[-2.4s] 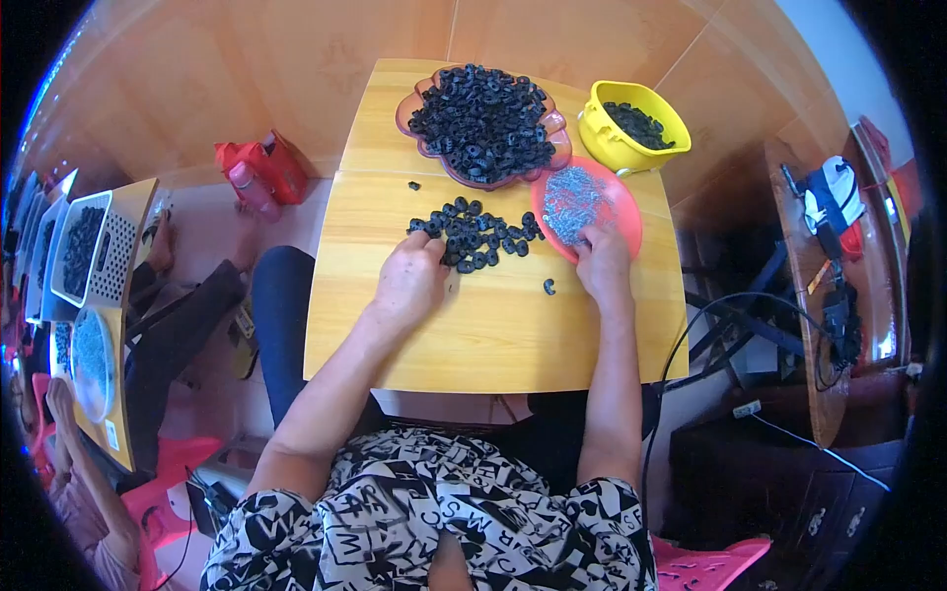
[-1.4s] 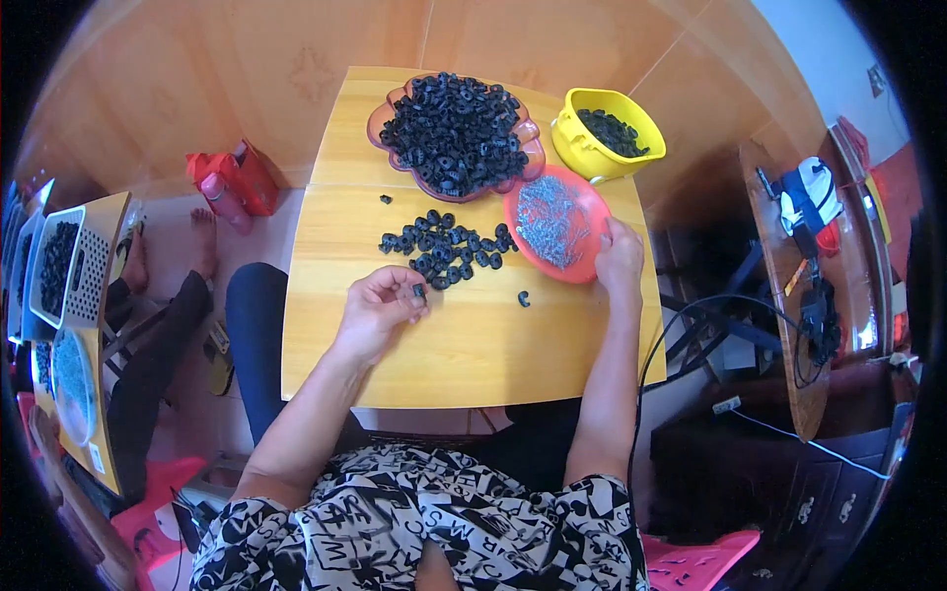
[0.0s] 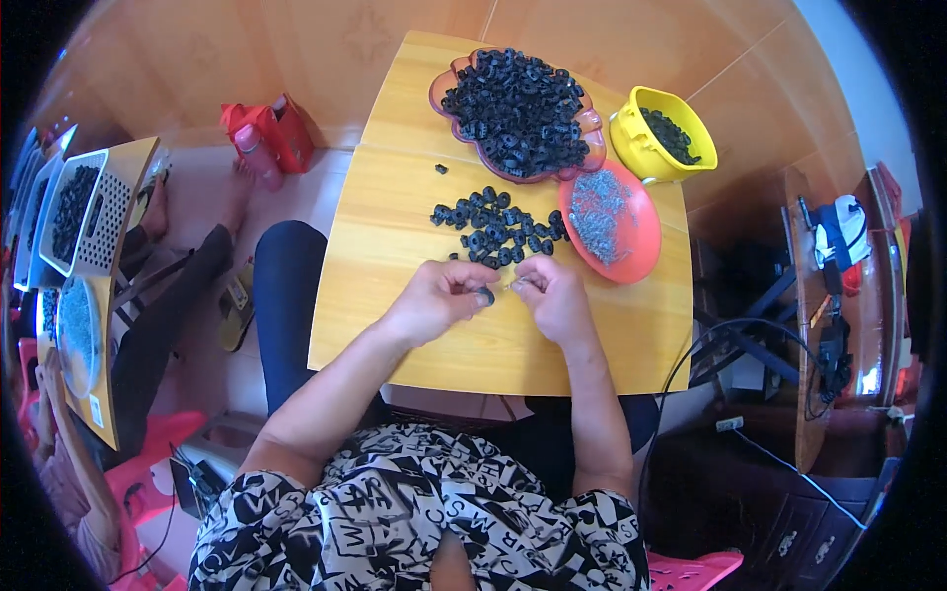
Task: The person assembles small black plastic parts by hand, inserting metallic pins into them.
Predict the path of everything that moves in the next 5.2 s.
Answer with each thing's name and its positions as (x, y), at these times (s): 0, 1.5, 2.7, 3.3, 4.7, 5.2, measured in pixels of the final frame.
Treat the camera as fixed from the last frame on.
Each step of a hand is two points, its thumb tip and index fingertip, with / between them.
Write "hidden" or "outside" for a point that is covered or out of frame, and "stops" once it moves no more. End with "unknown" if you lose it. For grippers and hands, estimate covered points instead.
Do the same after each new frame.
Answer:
black plastic part: (485, 295) (491, 301) (450, 302) (459, 310) (472, 323) hidden
small black plastic insert: hidden (500, 301) (478, 298) (469, 310) (478, 323) hidden
left hand: (485, 301)/(494, 287) (487, 307)/(494, 294) (441, 307)/(450, 294) (456, 318)/(464, 309) (465, 330)/(472, 325) (455, 311)/(458, 286)
right hand: (515, 285)/(519, 278) (503, 307)/(507, 298) (483, 299)/(488, 291) (476, 313)/(475, 305) (483, 319)/(479, 324) (571, 239)/(567, 245)

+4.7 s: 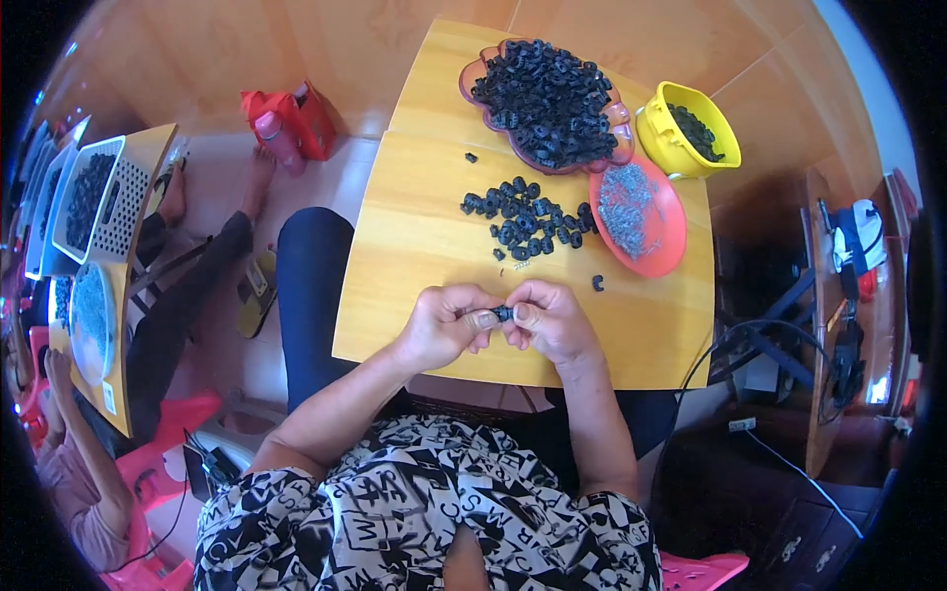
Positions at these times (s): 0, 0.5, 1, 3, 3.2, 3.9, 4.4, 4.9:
black plastic part: hidden hidden hidden (528, 283) (529, 286) (479, 215) (488, 230) (516, 276)
small black plastic insert: (499, 254) (499, 254) (499, 254) (499, 254) (499, 254) (499, 254) (498, 265) (547, 278)
left hand: (494, 320)/(501, 316) (485, 301)/(488, 275) (477, 294)/(481, 277) (523, 286)/(537, 277) (523, 287)/(534, 281) (469, 221)/(480, 206) (474, 233)/(487, 216) (508, 278)/(514, 262)
right hand: (513, 309)/(508, 314) (601, 232)/(597, 238) (672, 181)/(666, 186) (554, 293)/(550, 282) (553, 293)/(552, 285) (525, 271)/(526, 257) (510, 273)/(508, 264) (549, 284)/(553, 272)

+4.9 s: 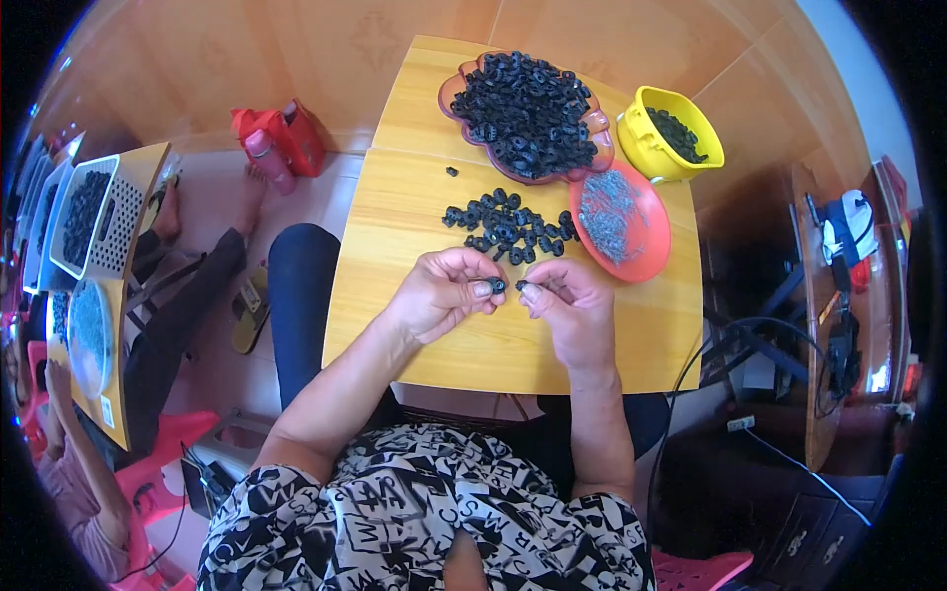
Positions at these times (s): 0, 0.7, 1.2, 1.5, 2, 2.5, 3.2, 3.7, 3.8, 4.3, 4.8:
black plastic part: (497, 285) (501, 296) (504, 292) (501, 294) (501, 298) (504, 310) (510, 292) hidden hidden hidden hidden
left hand: (489, 287)/(494, 272) (500, 297)/(505, 292) (499, 296)/(507, 291) (499, 295)/(507, 290) (498, 302)/(504, 302) (503, 310)/(508, 311) (502, 299)/(506, 285) (497, 299)/(495, 268) (500, 291)/(497, 267) (458, 266)/(459, 242) (463, 268)/(471, 256)
right hand: (529, 292)/(532, 280) (519, 304)/(519, 294) (519, 294)/(520, 291) (518, 298)/(521, 294) (514, 304)/(515, 299) (510, 314)/(507, 316) (529, 293)/(519, 295) (629, 194)/(621, 193) (694, 144)/(685, 143) (643, 231)/(649, 219) (620, 226)/(619, 212)

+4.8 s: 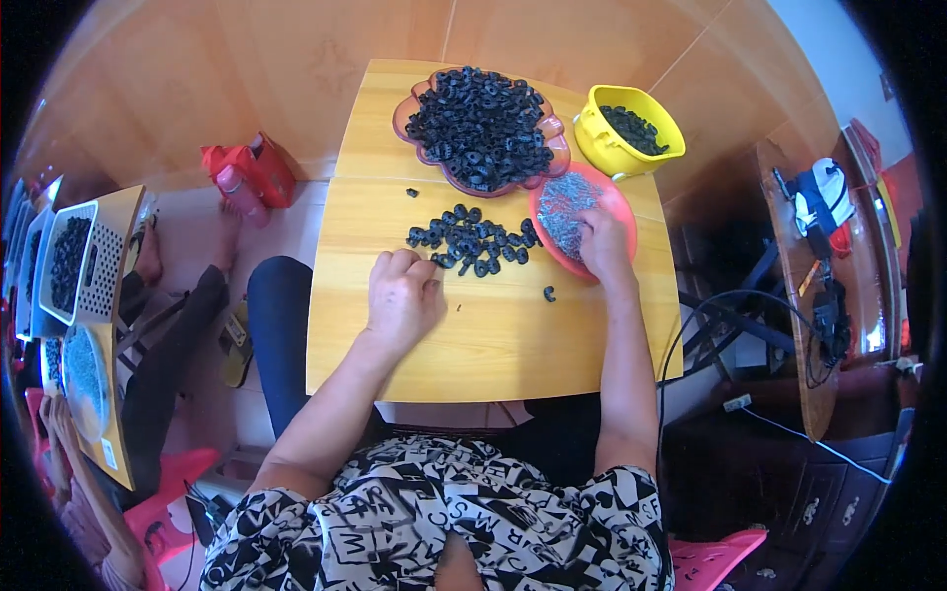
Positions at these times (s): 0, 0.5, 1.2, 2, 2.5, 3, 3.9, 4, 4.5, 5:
black plastic part: hidden hidden hidden (458, 282) (461, 285) (468, 290) (467, 316) (463, 318) (458, 321) (477, 376)
left hand: (430, 286)/(436, 274) (442, 280)/(451, 259) (447, 278)/(450, 270) (458, 285)/(464, 274) (454, 282)/(458, 273) (460, 290)/(467, 280) (456, 319)/(463, 309) (453, 322)/(461, 310) (443, 324)/(456, 314) (467, 376)/(478, 365)
right hand: (583, 227)/(580, 214) (527, 277)/(524, 269) (528, 282)/(527, 276) (506, 291)/(504, 286) (493, 294)/(492, 290) (483, 296)/(488, 292) (495, 278)/(490, 268) (470, 282)/(460, 266) (457, 291)/(453, 277) (460, 293)/(439, 276)

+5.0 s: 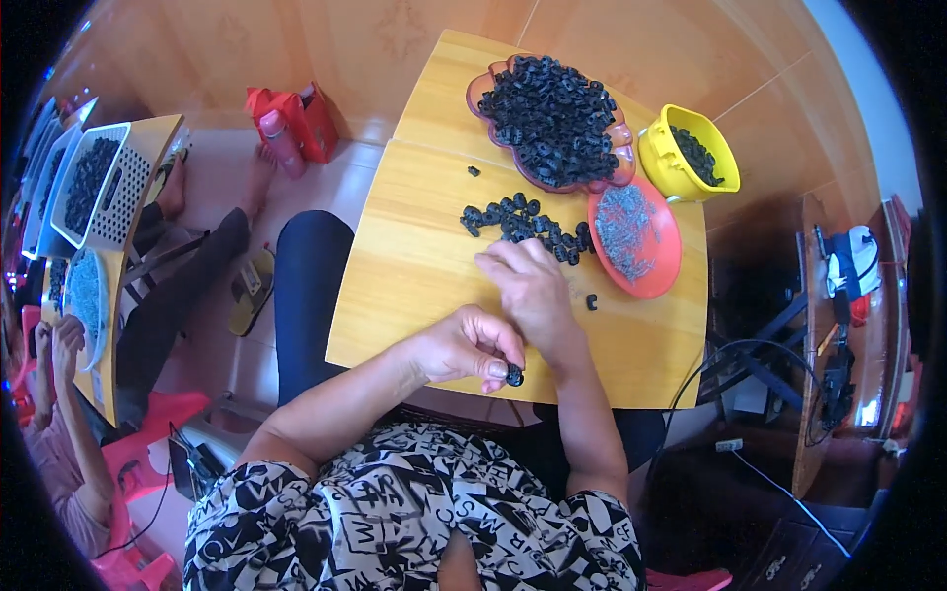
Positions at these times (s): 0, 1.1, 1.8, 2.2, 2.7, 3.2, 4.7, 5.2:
black plastic part: (513, 375) (516, 316) (515, 329) (510, 334) (520, 313) (656, 212) hidden hidden
left hand: (504, 373)/(517, 364) (506, 316)/(514, 311) (511, 327)/(512, 328) (508, 333)/(507, 337) (506, 313)/(515, 300) (257, 217)/(262, 210) (236, 279)/(243, 282) (509, 277)/(516, 266)
right hand: (507, 285)/(490, 264) (532, 325)/(528, 313) (526, 341)/(525, 328) (516, 340)/(517, 337) (530, 320)/(523, 314) (667, 217)/(663, 217) (571, 285)/(575, 279) (563, 284)/(567, 269)

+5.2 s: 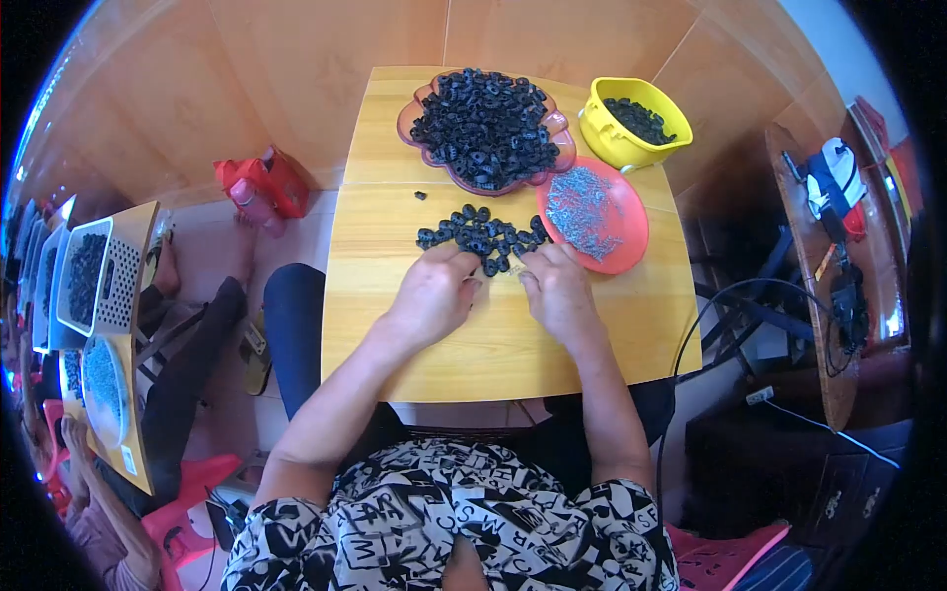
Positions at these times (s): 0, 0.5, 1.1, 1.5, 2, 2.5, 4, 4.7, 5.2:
black plastic part: hidden hidden (504, 270) (494, 278) (477, 302) (479, 302) (476, 300) (486, 316) (486, 316)
left hand: (472, 285)/(475, 273) (490, 278)/(487, 270) (495, 276)/(502, 266) (494, 290)/(500, 270) (464, 305)/(470, 295) (470, 307)/(474, 297) (467, 305)/(471, 294) (485, 319)/(488, 311) (486, 319)/(488, 313)
right hand: (528, 279)/(528, 264) (524, 289)/(526, 277) (532, 277)/(526, 268) (532, 280)/(525, 271) (497, 306)/(492, 294) (496, 307)/(495, 294) (504, 306)/(504, 298) (503, 325)/(511, 325) (497, 322)/(505, 325)

